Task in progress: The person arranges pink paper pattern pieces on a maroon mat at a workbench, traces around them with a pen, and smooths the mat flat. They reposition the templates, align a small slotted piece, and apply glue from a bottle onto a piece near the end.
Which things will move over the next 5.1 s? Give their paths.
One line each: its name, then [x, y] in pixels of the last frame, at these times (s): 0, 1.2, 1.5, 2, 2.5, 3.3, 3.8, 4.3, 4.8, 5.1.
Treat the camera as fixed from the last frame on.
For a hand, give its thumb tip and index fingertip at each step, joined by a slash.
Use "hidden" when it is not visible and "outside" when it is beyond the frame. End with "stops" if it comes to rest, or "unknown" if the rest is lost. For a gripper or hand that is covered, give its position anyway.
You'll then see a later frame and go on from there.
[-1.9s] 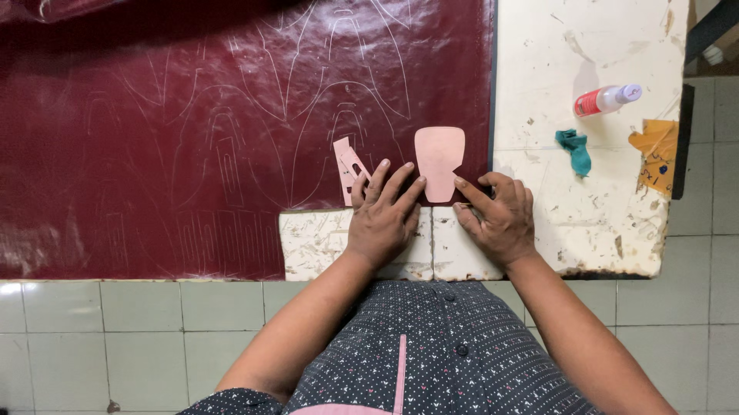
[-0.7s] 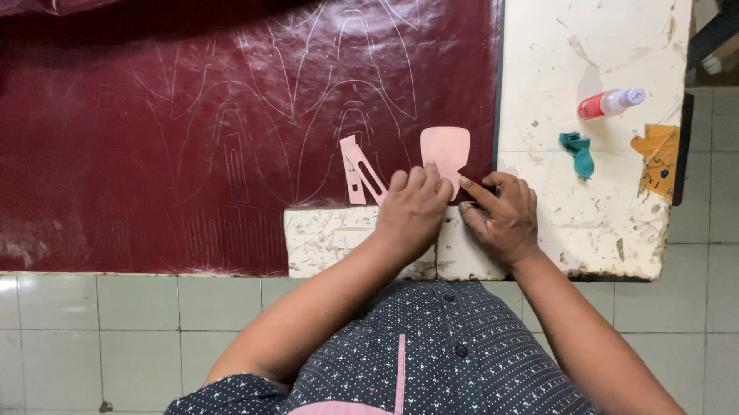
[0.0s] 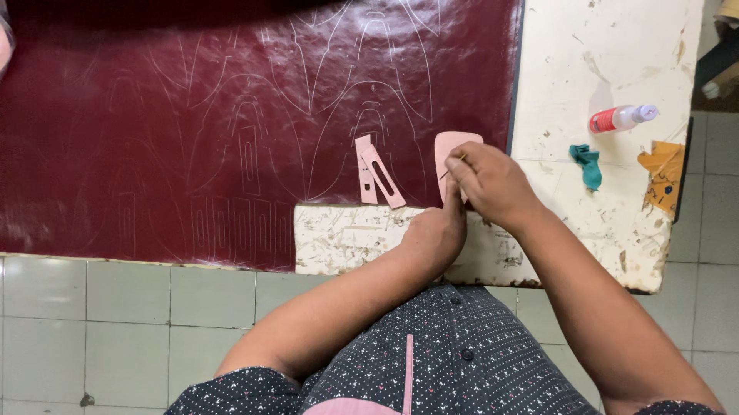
rounded pink notched template: [450, 159] [461, 166] [455, 160] [465, 164] [456, 160] [461, 156] [467, 152] [474, 149] [476, 165] [484, 153]
thin gold pen: [451, 169] [485, 143] [453, 167] [511, 101] [493, 118] [466, 145] hidden hidden hidden [517, 122]
left hand: [453, 221]/[443, 174] [454, 221]/[451, 171] [454, 219]/[451, 181] [454, 222]/[452, 171] [458, 219]/[449, 171] [463, 218]/[457, 171] [463, 222]/[459, 176] [472, 217]/[465, 184] [477, 225]/[472, 193] [478, 205]/[479, 178]
right hand: [455, 162]/[457, 162] [476, 148]/[473, 145] [448, 169]/[450, 170] [512, 116]/[531, 101] [456, 167]/[452, 161] [457, 153]/[462, 141] [461, 168]/[457, 162] [459, 176]/[462, 173] [469, 127]/[474, 125] [518, 121]/[520, 119]

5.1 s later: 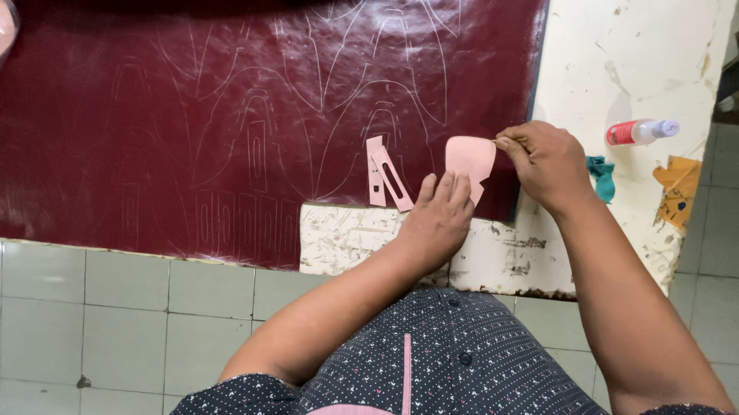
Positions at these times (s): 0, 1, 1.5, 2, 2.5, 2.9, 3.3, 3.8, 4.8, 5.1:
rounded pink notched template: [469, 167] [467, 163] [470, 158] [472, 158] [473, 151] [460, 161] [454, 155] [475, 70] stops
thin gold pen: [498, 141] [494, 183] [487, 202] [483, 203] [487, 185] [490, 173] [493, 145] [498, 108] [509, 108] [512, 108]
left hand: [462, 215]/[464, 190] [440, 192]/[460, 183] [443, 183]/[464, 175] [436, 178]/[466, 171] [444, 177]/[469, 155] [443, 210]/[457, 179] [432, 203]/[443, 169] [439, 223]/[445, 170] [458, 117]/[454, 88] [447, 109]/[457, 81]
right hand: [499, 139]/[501, 137] [494, 186]/[492, 180] [483, 206]/[484, 200] [482, 205]/[485, 203] [462, 183]/[464, 182] [479, 173]/[484, 159] [462, 173]/[456, 171] [484, 113]/[499, 90] [486, 111]/[494, 81] [489, 112]/[497, 80]

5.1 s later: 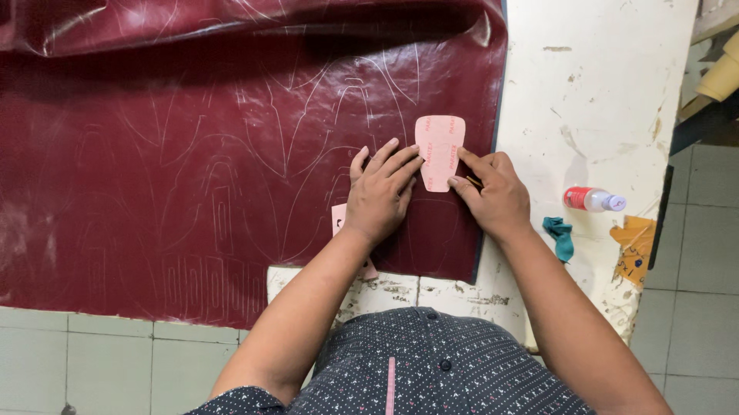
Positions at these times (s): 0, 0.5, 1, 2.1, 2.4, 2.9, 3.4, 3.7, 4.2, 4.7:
rounded pink notched template: [440, 151] [439, 149] [439, 151] [439, 148] [439, 146] [441, 135] [438, 135] [430, 138] [443, 140] [444, 143]
thin gold pen: [473, 181] [474, 181] [475, 170] [477, 164] [456, 140] [442, 133] [429, 126] [421, 122] [452, 105] [472, 161]
left hand: [413, 182]/[421, 158] [419, 184]/[419, 154] [421, 187]/[417, 154] [423, 188]/[435, 165] [449, 201]/[429, 161] [451, 206]/[441, 183] [450, 202]/[431, 156] [446, 195]/[443, 158] [437, 181]/[442, 168] [428, 175]/[443, 166]
right hand: [452, 183]/[460, 153] [449, 187]/[465, 149] [449, 187]/[464, 142] [455, 173]/[462, 142] [455, 136]/[455, 128] [426, 155]/[430, 155] [436, 148]/[440, 148] [424, 115]/[428, 115] [456, 100]/[458, 98] [473, 163]/[476, 159]

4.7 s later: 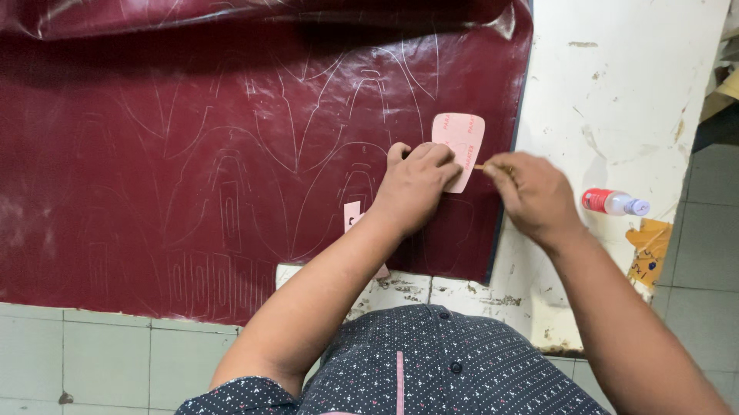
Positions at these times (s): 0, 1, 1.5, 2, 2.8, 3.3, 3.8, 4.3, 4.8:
rounded pink notched template: [458, 149] [457, 145] [454, 147] [453, 146] [452, 143] [453, 142] [453, 142] [451, 151] [455, 227]
thin gold pen: [486, 168] [452, 189] hidden hidden hidden [487, 224] [482, 223] [511, 190] [488, 139]
left hand: [441, 180]/[456, 172] [440, 180]/[450, 171] [439, 197]/[445, 166] [440, 197]/[446, 166] [400, 170]/[407, 147] [399, 258]/[408, 240] [406, 248]/[412, 232] [449, 214]/[450, 179] [436, 267]/[433, 259]
right hand: [488, 171]/[490, 167] [456, 188]/[458, 186] [461, 195]/[471, 165] [460, 194]/[472, 162] [470, 185]/[471, 163] [483, 227]/[477, 224] [482, 223]/[476, 220] [505, 186]/[502, 178] [481, 139]/[477, 127]

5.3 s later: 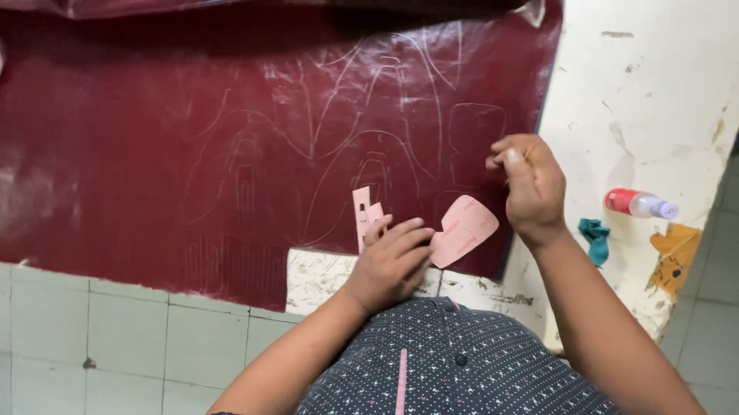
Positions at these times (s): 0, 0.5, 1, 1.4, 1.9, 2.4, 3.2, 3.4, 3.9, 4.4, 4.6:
rounded pink notched template: [464, 231] [461, 233] [380, 243] [394, 244] [423, 266] [419, 272] [420, 272] [421, 272] [422, 266] [418, 270] [416, 277]
pink strip with small holes: [361, 217] [361, 217] [365, 208] [385, 206] [435, 228] [433, 233] [433, 229] [436, 228] [439, 222] [436, 223] [431, 234]
thin gold pen: [514, 157] [478, 197] hidden hidden hidden hidden hidden hidden hidden hidden hidden
left hand: [428, 262]/[430, 248] [222, 266]/[170, 272] [234, 265]/[213, 270] [233, 271]/[195, 257] [238, 270]/[219, 248] [269, 272]/[253, 250] [268, 271]/[253, 250] [268, 271]/[254, 250] [268, 271]/[254, 249] [267, 269]/[252, 249] [289, 270]/[265, 247]
right hand: [512, 153]/[497, 148] [462, 227]/[482, 186] [376, 219]/[377, 183] [392, 222]/[388, 191] [435, 242]/[436, 220] [434, 248]/[432, 225] [433, 247]/[432, 224] [434, 245]/[433, 223] [435, 240]/[436, 219] [433, 241]/[431, 220] [430, 253]/[426, 229]

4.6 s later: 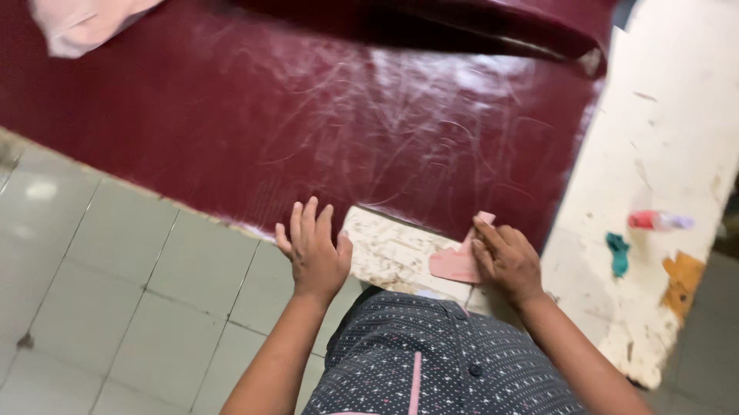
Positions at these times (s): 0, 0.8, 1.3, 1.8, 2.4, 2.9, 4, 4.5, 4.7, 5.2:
rounded pink notched template: [457, 265] [465, 272] [465, 272] [463, 269] [481, 242] [486, 220] [486, 241] [482, 249] [479, 250] [524, 240]
pink strip with small holes: [478, 227] [478, 235] [478, 235] [480, 232] hidden hidden [519, 236] [519, 247] [514, 247] [555, 252]
thin gold pen: hidden [585, 218] [580, 218] hidden hidden hidden [530, 238] [527, 252] [526, 258] hidden
glossy maroon leather sheet: [335, 104] [335, 104] [335, 104] [335, 104] [338, 95] [347, 107] [317, 92] stops
clear plastic bag of pink patterns: [87, 18] [87, 18] [87, 18] [87, 18] [87, 18] [87, 18] [87, 18] outside outside outside
left hand: [343, 236]/[326, 210] [407, 269]/[404, 242] [406, 270]/[404, 242] [360, 250]/[341, 222] [268, 223]/[261, 234] [267, 194]/[271, 203] [182, 122]/[98, 90] unknown
right hand: [475, 243]/[476, 221] [572, 214]/[571, 209] [566, 215]/[566, 210] [486, 257]/[498, 221] [493, 234]/[516, 226] [507, 213]/[517, 216] [508, 240]/[510, 243] [504, 250]/[510, 258] [503, 250]/[509, 256] [543, 250]/[542, 260]

